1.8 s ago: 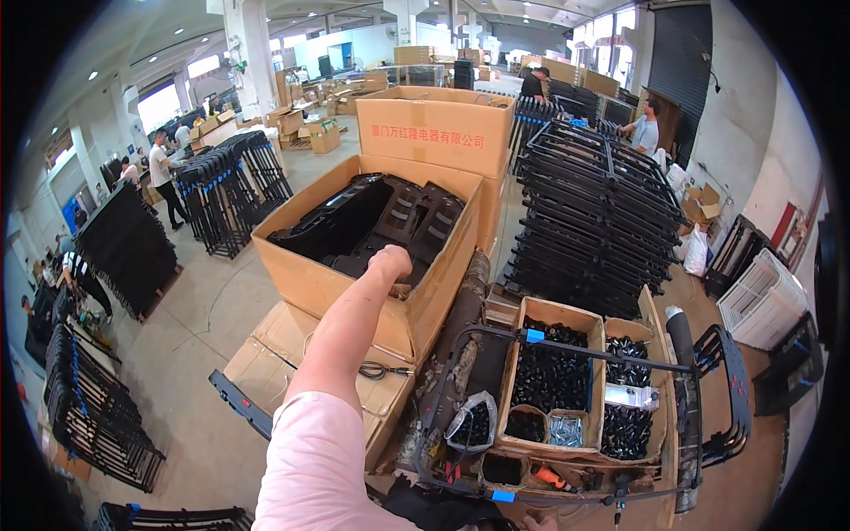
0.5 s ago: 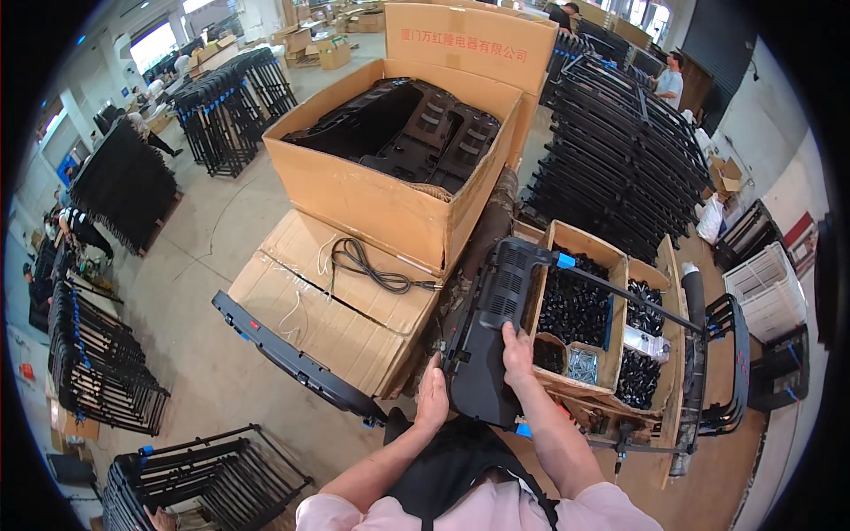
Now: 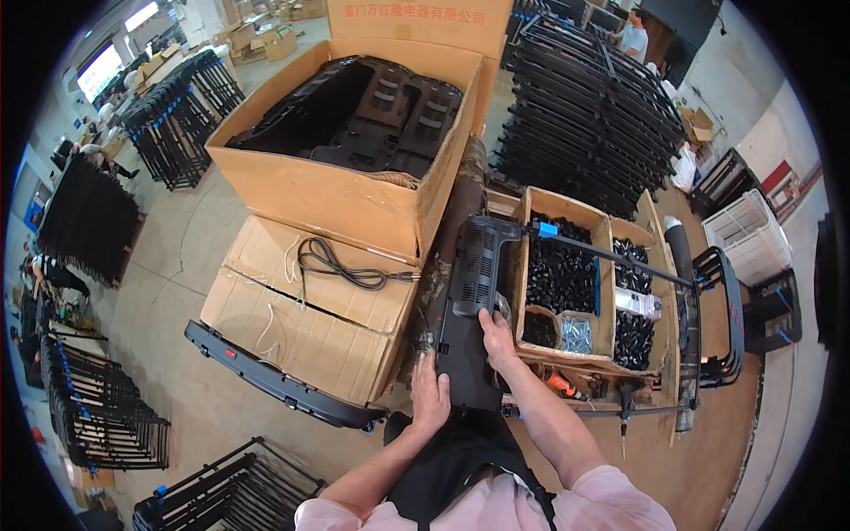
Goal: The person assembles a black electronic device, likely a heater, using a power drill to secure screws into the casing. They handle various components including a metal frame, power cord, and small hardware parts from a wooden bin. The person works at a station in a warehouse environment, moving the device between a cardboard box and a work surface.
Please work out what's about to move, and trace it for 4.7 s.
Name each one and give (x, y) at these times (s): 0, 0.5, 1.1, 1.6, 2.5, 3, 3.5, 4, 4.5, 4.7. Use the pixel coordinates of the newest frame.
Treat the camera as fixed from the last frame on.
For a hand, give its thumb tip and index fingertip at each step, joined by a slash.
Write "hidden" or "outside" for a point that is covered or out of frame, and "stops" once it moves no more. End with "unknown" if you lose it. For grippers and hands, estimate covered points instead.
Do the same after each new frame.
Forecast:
orange pneumatic screwdriver: (560, 385) (560, 385) (558, 387) hidden hidden hidden (590, 408) (584, 415) (582, 396) (567, 377)
left hand: (444, 377)/(429, 353) (474, 422)/(473, 409) (522, 380)/(524, 368) (517, 386)/(517, 383) (531, 355)/(534, 364) (513, 387)/(516, 394) (488, 424)/(495, 427) (492, 392)/(501, 396) (499, 377)/(509, 376) (501, 370)/(511, 368)
right hand: (484, 310)/(482, 310) (574, 359)/(566, 363) (551, 380)/(541, 383) (585, 373)/(578, 376) (572, 403)/(571, 400) (576, 415)/(574, 401) (571, 421)/(575, 389) (564, 421)/(568, 394) (563, 404)/(572, 369) (549, 384)/(558, 349)

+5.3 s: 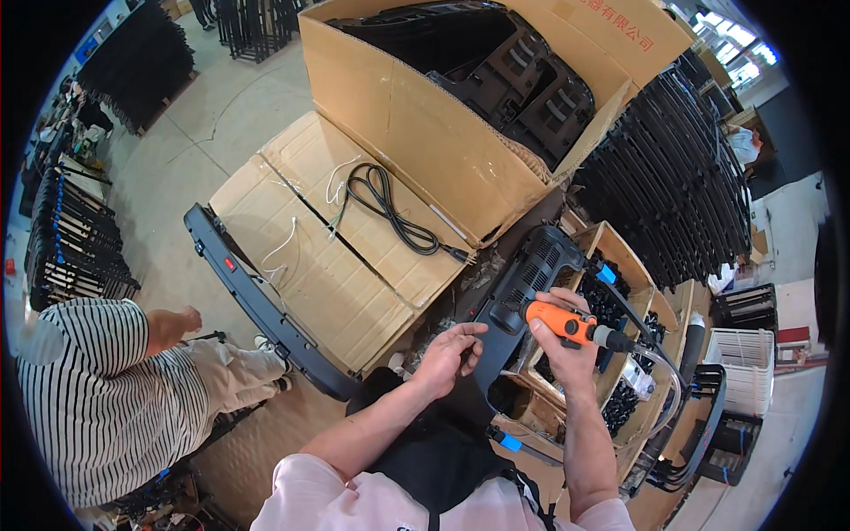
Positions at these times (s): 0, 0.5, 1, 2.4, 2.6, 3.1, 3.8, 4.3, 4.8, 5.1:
orange pneumatic screwdriver: (563, 323) (558, 308) (554, 305) (580, 360) (579, 383) (589, 433) (565, 443) (540, 442) (542, 468) (540, 484)
left hand: (471, 338)/(484, 334) (481, 322)/(473, 307) (485, 326)/(481, 307) (484, 345)/(496, 350) (494, 356)/(498, 363) (481, 392)/(494, 393) (481, 394)/(491, 397) (471, 374)/(482, 379) (471, 409)/(483, 412) (475, 427)/(484, 434)
right hand: (535, 325)/(556, 293) (529, 311)/(548, 281) (528, 308)/(543, 279) (565, 357)/(573, 332) (575, 381)/(582, 356) (573, 431)/(577, 420) (553, 444)/(569, 416) (526, 447)/(549, 419) (523, 468)/(547, 442) (519, 484)/(544, 460)

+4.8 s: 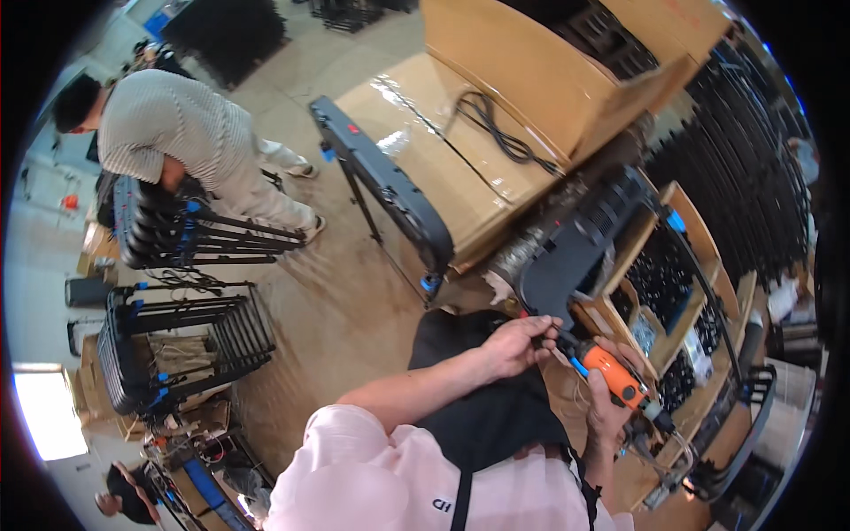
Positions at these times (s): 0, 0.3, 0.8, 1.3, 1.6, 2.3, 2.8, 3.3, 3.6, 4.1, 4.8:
orange pneumatic screwdriver: (612, 376) (609, 397) (616, 394) (600, 369) (583, 364) (593, 366) (586, 366) (572, 340) (566, 334) (588, 329) (592, 309)
left hand: (545, 316)/(556, 323) (546, 336)/(554, 346) (530, 343)/(541, 344) (542, 324)/(561, 312) (544, 308)/(550, 315) (529, 320)/(535, 330) (528, 315)/(539, 323) (529, 324)/(537, 338) (525, 324)/(528, 337) (519, 308)/(524, 319) (531, 276)/(543, 285)
right hand: (593, 372)/(620, 345) (587, 393)/(615, 367) (593, 390)/(621, 367) (577, 364)/(596, 342) (565, 361)/(578, 342) (569, 367)/(591, 336) (561, 365)/(579, 335) (547, 340)/(561, 313) (542, 334)/(552, 312) (560, 329)/(579, 296) (567, 310)/(588, 278)

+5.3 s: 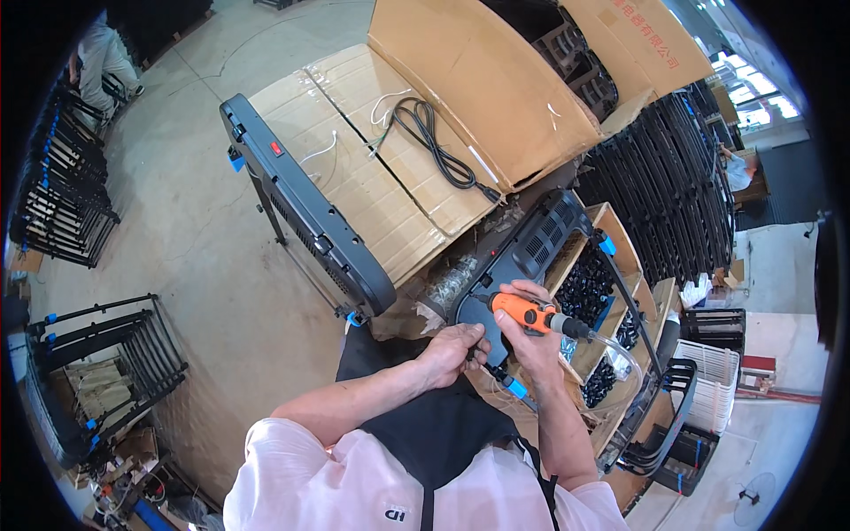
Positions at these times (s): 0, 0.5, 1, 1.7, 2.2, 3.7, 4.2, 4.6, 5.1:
orange pneumatic screwdriver: (525, 312) (513, 309) (547, 347) (636, 300) (645, 234) (633, 240) (640, 231) (647, 219) (621, 203)
left hand: (479, 327)/(487, 335) (474, 327)/(481, 333) (466, 301)/(474, 315) (560, 269)/(568, 280) (557, 280)/(560, 287) (567, 219)/(575, 224) (577, 245)/(583, 248) (559, 258)/(566, 262) (559, 247)/(564, 252)
right hand: (500, 315)/(515, 288) (490, 312)/(499, 288) (520, 348)/(544, 318) (619, 298)/(630, 276) (633, 233)/(637, 219) (626, 239)/(625, 225) (632, 234)/(640, 215) (635, 217)/(641, 201) (608, 205)/(613, 190)

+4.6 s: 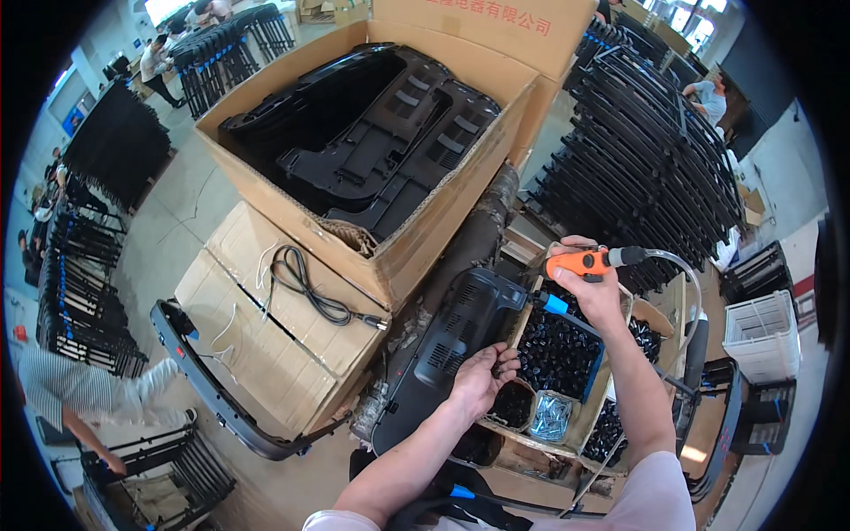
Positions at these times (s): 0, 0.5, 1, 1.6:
orange pneumatic screwdriver: (579, 264) (540, 256) (531, 256) (542, 284)
left hand: (492, 345)/(505, 345) (488, 334)/(498, 336) (487, 312)/(498, 320) (469, 293)/(481, 296)
right hand: (556, 272)/(565, 242) (521, 270)/(526, 244) (514, 272)/(515, 252) (518, 299)/(522, 261)

